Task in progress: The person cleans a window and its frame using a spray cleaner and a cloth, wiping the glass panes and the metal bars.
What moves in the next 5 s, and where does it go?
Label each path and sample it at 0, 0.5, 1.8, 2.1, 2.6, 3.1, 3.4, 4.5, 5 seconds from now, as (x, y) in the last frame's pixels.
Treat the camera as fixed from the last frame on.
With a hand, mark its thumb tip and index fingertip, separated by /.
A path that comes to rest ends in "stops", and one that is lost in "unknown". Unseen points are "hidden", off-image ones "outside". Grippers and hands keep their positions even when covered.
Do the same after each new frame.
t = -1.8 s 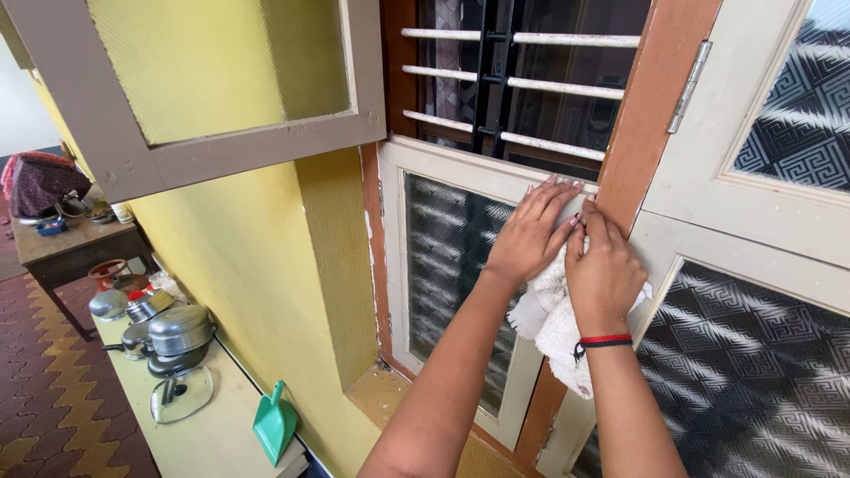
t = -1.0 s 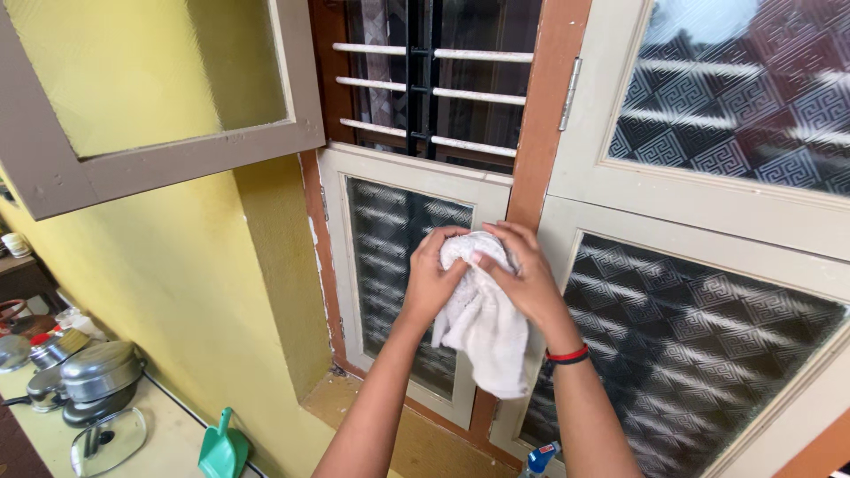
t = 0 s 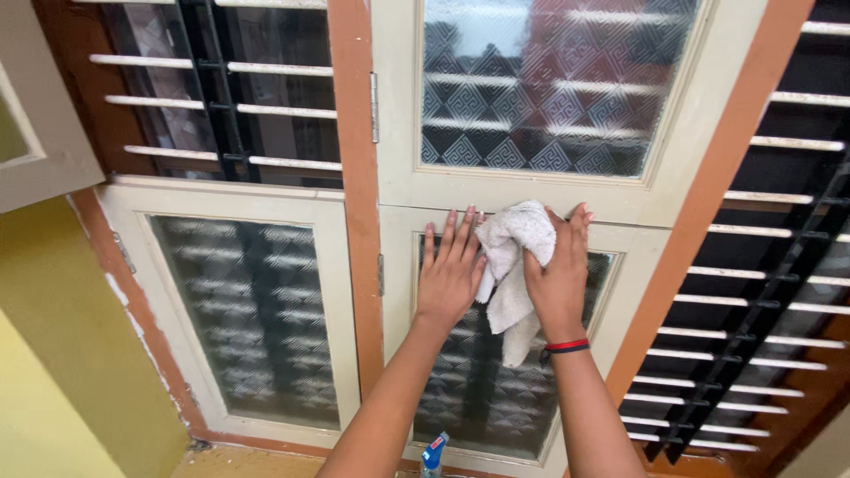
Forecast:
white cloth: (513, 266) (517, 266) (460, 248) (253, 272) outside (27, 183) outside outside outside
upper window shutter with frosted glass: (29, 119) (29, 119) (29, 119) (29, 119) outside outside outside outside outside
left hand: (486, 259)/(479, 223) (485, 256)/(485, 223) (245, 304)/(215, 269) outside outside outside outside outside (30, 260)/outside
right hand: (532, 248)/(553, 209) (534, 242)/(559, 217) (474, 243)/(487, 218) (269, 211)/(297, 187) outside outside outside outside outside

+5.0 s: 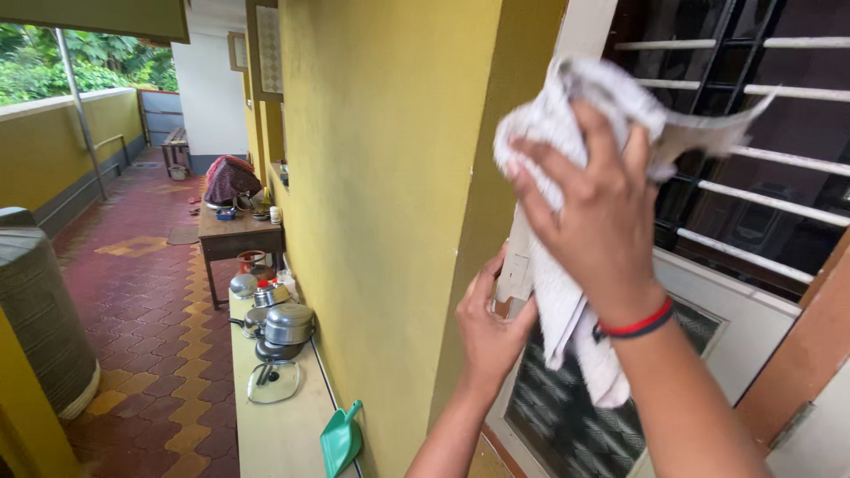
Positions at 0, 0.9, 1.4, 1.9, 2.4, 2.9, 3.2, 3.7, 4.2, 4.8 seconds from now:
white cloth: (571, 199) (525, 267) (516, 316) (827, 201) outside (838, 274) (842, 295) (592, 262) (449, 303) (595, 422)
upper window shutter with frosted glass: (564, 119) (638, 146) (611, 165) (704, 137) (750, 94) (745, 111) (733, 145) (601, 90) (480, 114) (468, 143)
left hand: (535, 296)/(506, 251) (519, 281)/(508, 261) (533, 279)/(518, 248) (677, 329)/(640, 248) (764, 340)/(721, 269) (759, 329)/(746, 279) (745, 329)/(732, 285) (556, 296)/(528, 242) (421, 257)/(422, 232) (361, 247)/(357, 220)
right hand: (516, 174)/(519, 149) (524, 268)/(533, 258) (549, 269)/(543, 256) (778, 217)/(830, 157) (779, 245)/(780, 205) (758, 294)/(753, 264) (753, 319)/(751, 295) (571, 276)/(570, 263) (452, 260)/(466, 239) (607, 373)/(623, 351)

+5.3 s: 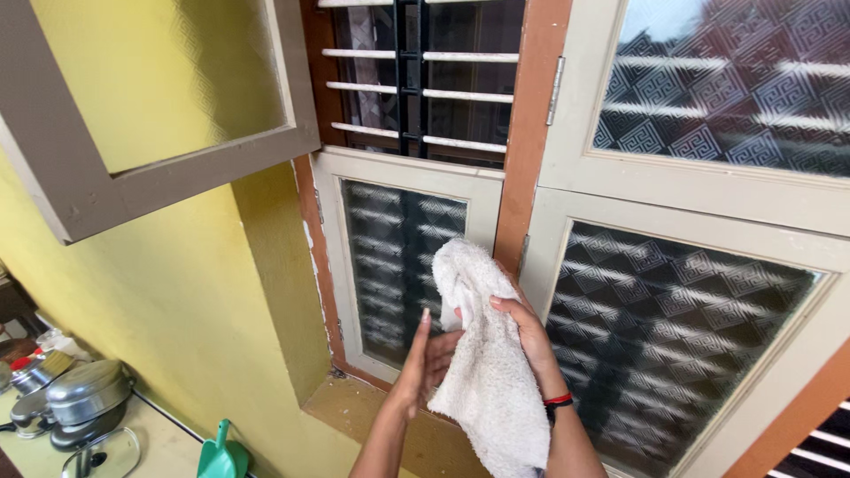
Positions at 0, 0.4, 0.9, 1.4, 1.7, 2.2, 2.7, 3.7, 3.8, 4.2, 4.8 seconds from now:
white cloth: (485, 358) (510, 380) (555, 437) (546, 450) (515, 426) (523, 423) (511, 429) (479, 431) (476, 436) (465, 434) (474, 434)
blue spray cleaner bottle: hidden hidden hidden hidden outside outside outside (556, 461) (549, 459) (547, 457) (556, 443)
left hand: (420, 323)/(447, 331) (498, 357)/(505, 349) (544, 381)/(539, 388) (511, 372)/(515, 359) (492, 399)/(485, 392) (498, 424)/(468, 370) (479, 422)/(496, 417) (463, 442)/(470, 437) (459, 447)/(467, 441) (439, 439)/(449, 435) (446, 430)/(462, 423)
right hand: (495, 298)/(491, 269) (540, 334)/(539, 304) (590, 375)/(579, 353) (590, 415)/(556, 421) (556, 402)/(546, 391) (548, 420)/(539, 369) outside/(532, 466) outside/(556, 461) outside/(550, 463) outside/(547, 460) outside/(552, 443)

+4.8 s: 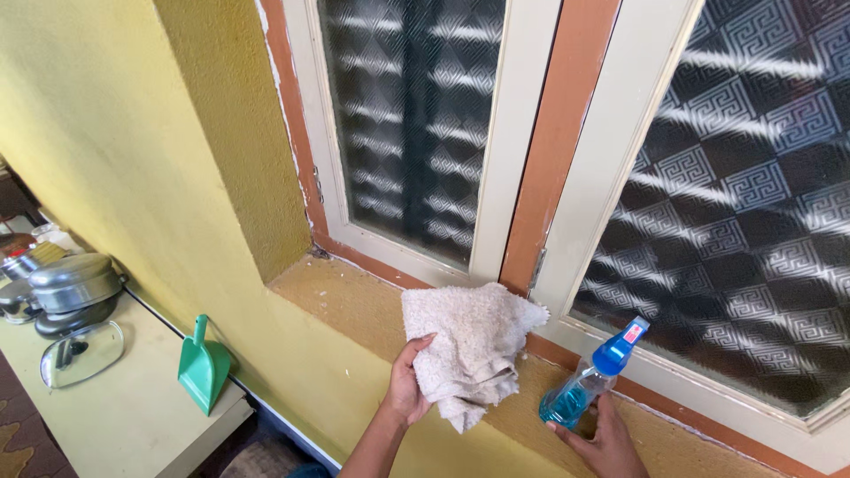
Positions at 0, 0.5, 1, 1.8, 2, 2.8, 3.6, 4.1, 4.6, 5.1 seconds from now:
white cloth: (467, 348) (518, 336) (750, 463) outside outside outside outside outside outside outside
blue spray cleaner bottle: (590, 378) (590, 337) outside outside outside outside outside outside outside outside
left hand: (426, 338)/(452, 332) (500, 339)/(520, 323) outside/(717, 457) outside outside outside outside outside outside outside
right hand: (553, 424)/(582, 379) (557, 392)/(594, 348) outside outside outside outside outside outside outside outside

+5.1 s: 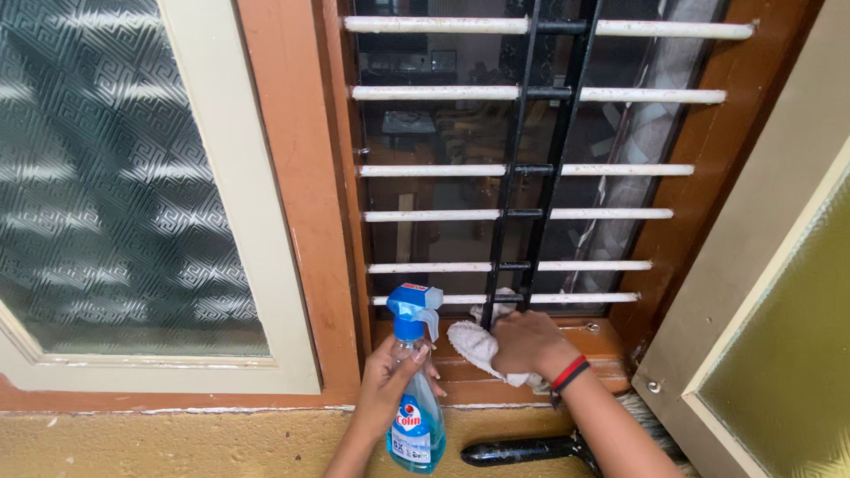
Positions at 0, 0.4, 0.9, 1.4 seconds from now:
white cloth: (481, 345) (587, 365) (600, 336) (491, 380)
right hand: (505, 363)/(512, 354) (589, 392)/(604, 387) (548, 335)/(538, 316) (487, 377)/(486, 341)

